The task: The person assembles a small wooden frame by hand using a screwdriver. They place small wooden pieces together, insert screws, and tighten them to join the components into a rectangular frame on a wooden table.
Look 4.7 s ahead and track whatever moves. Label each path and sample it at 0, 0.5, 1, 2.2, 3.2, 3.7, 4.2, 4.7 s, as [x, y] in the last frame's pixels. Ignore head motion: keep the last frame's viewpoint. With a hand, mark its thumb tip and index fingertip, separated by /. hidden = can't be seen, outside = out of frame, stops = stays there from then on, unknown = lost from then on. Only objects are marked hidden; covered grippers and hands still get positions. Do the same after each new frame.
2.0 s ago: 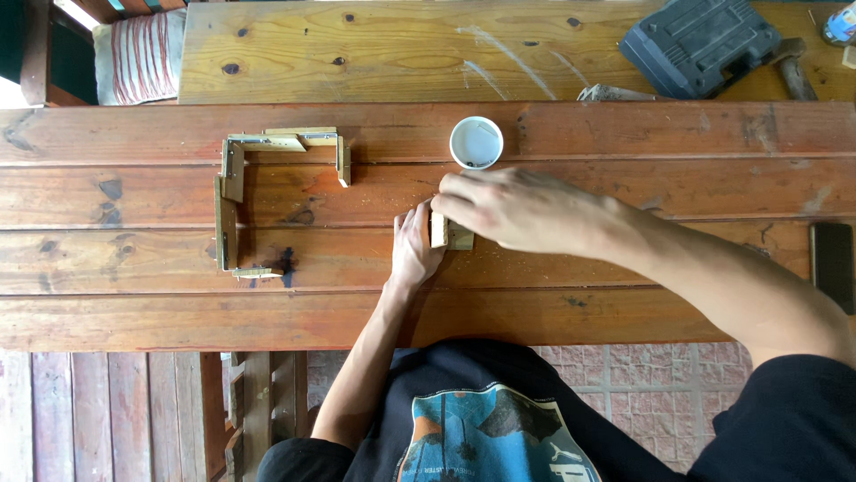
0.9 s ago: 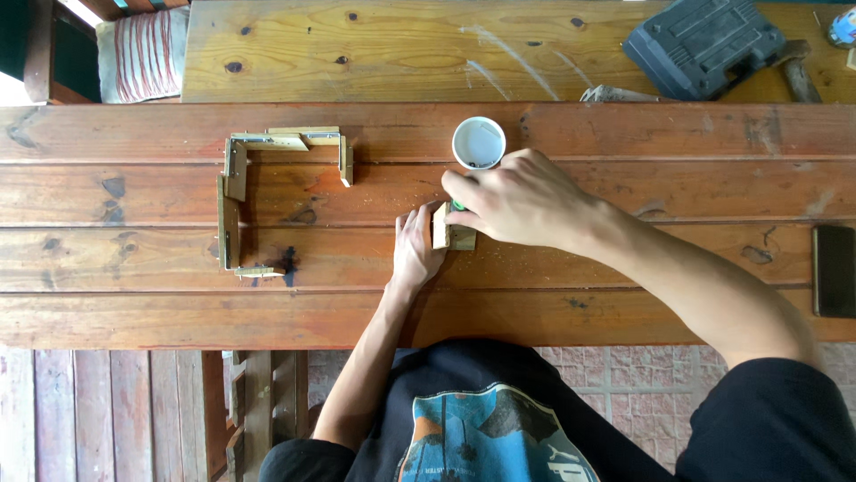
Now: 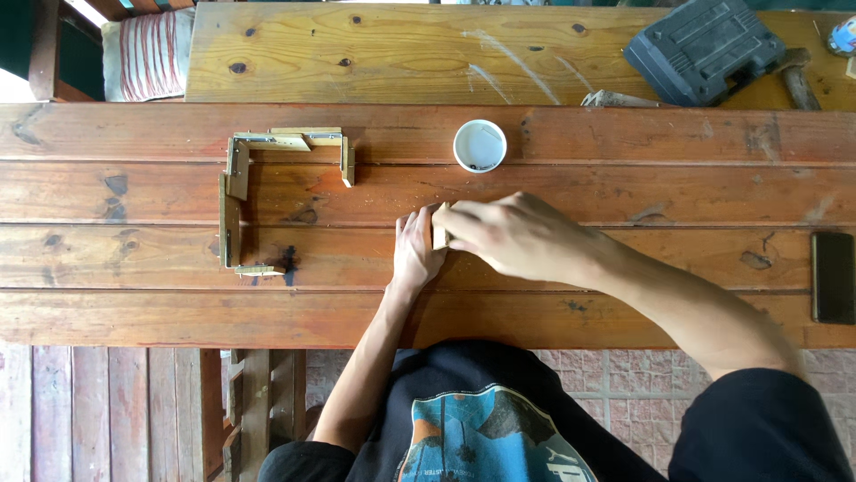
screwdriver with black and green handle: [454, 221] [455, 233] hidden [443, 207] [464, 214] [470, 211] hidden hidden
right hand: [454, 241]/[446, 232] [449, 238]/[451, 227] [452, 232]/[442, 223] [431, 227]/[440, 205] [456, 227]/[453, 188] [471, 213]/[471, 201] [459, 200]/[485, 190] [472, 219]/[475, 214]

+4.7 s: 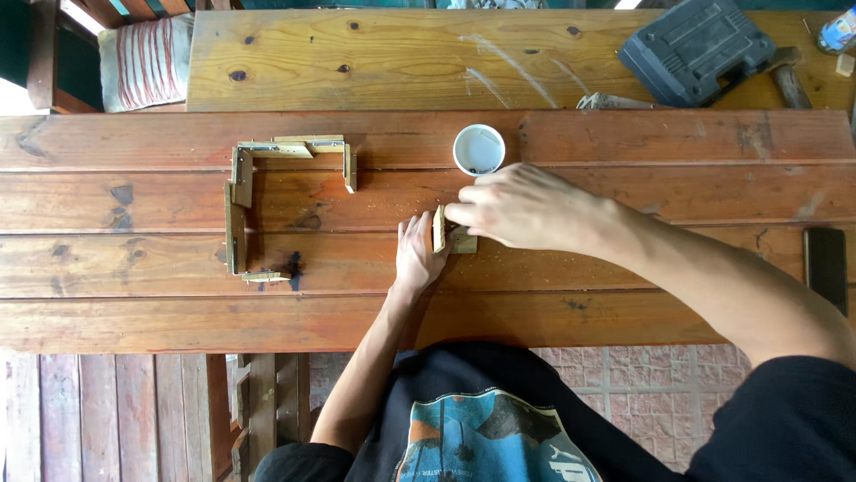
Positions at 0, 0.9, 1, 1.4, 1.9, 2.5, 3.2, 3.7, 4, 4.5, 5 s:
L-shaped wooden corner piece with metal bracket: [448, 236] [448, 237] [447, 237] [446, 238] [448, 237] [450, 234] [447, 235] [433, 233] [429, 230] [464, 238] [388, 245]
left hand: [453, 236]/[439, 222] [452, 236]/[440, 223] [452, 236]/[438, 225] [453, 238]/[437, 229] [453, 242]/[438, 226] [454, 239]/[438, 222] [450, 248]/[420, 212] [429, 232]/[420, 220] [428, 222]/[424, 216] [435, 256]/[438, 246] [373, 294]/[371, 282]
right hand: [473, 225]/[476, 221] [469, 210]/[477, 218] [464, 202]/[479, 214] [460, 202]/[469, 196] [476, 218]/[475, 224] [533, 202]/[554, 210] [539, 228]/[554, 212] [441, 236]/[431, 220] [448, 236]/[448, 239] [466, 250]/[477, 252] [390, 261]/[407, 263]

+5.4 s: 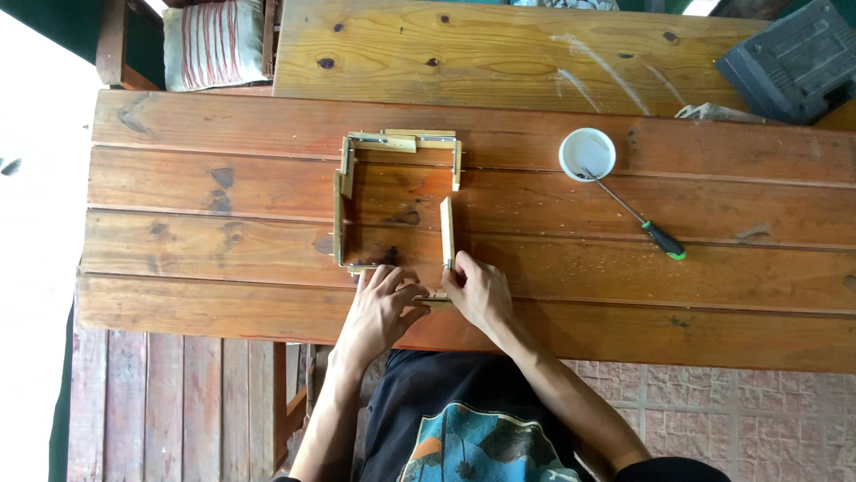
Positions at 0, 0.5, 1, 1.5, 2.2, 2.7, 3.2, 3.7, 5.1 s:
left hand: [427, 311]/[423, 296] [406, 292]/[398, 281] [409, 287]/[400, 280] [409, 288]/[400, 277] [507, 327]/[503, 321] [583, 325]/[566, 291] [615, 320]/[594, 251] [610, 318]/[588, 249] [504, 257]/[556, 228]
right hand: [445, 272]/[461, 280] [432, 258]/[445, 271] [429, 247]/[445, 262] [431, 248]/[447, 262] [488, 266]/[501, 278] [595, 306]/[601, 305] [596, 320]/[627, 253] [590, 317]/[619, 252] [722, 267]/[655, 235]

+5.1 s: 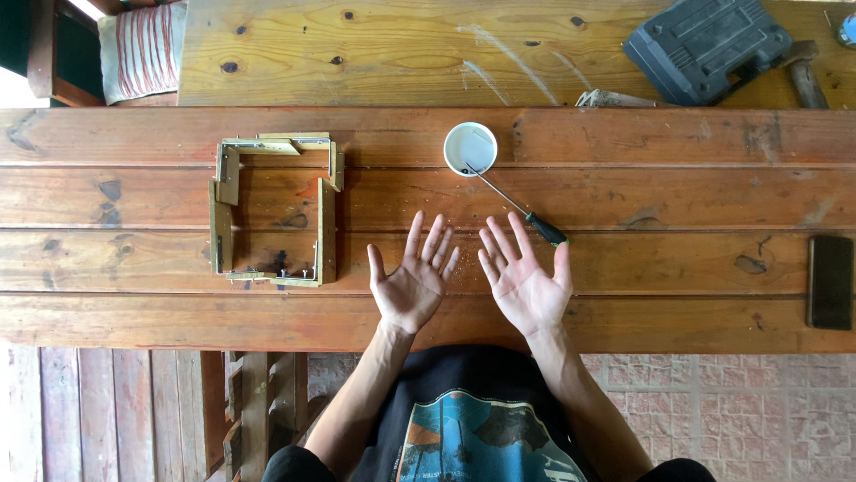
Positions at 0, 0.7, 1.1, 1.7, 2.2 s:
left hand: [365, 245]/[420, 212] [369, 243]/[426, 213] [394, 239]/[437, 215] [469, 289]/[454, 229] [471, 290]/[453, 228]
right hand: [570, 242]/[516, 214] [562, 241]/[507, 215] [486, 272]/[489, 222] [469, 279]/[486, 228] [469, 280]/[485, 229]

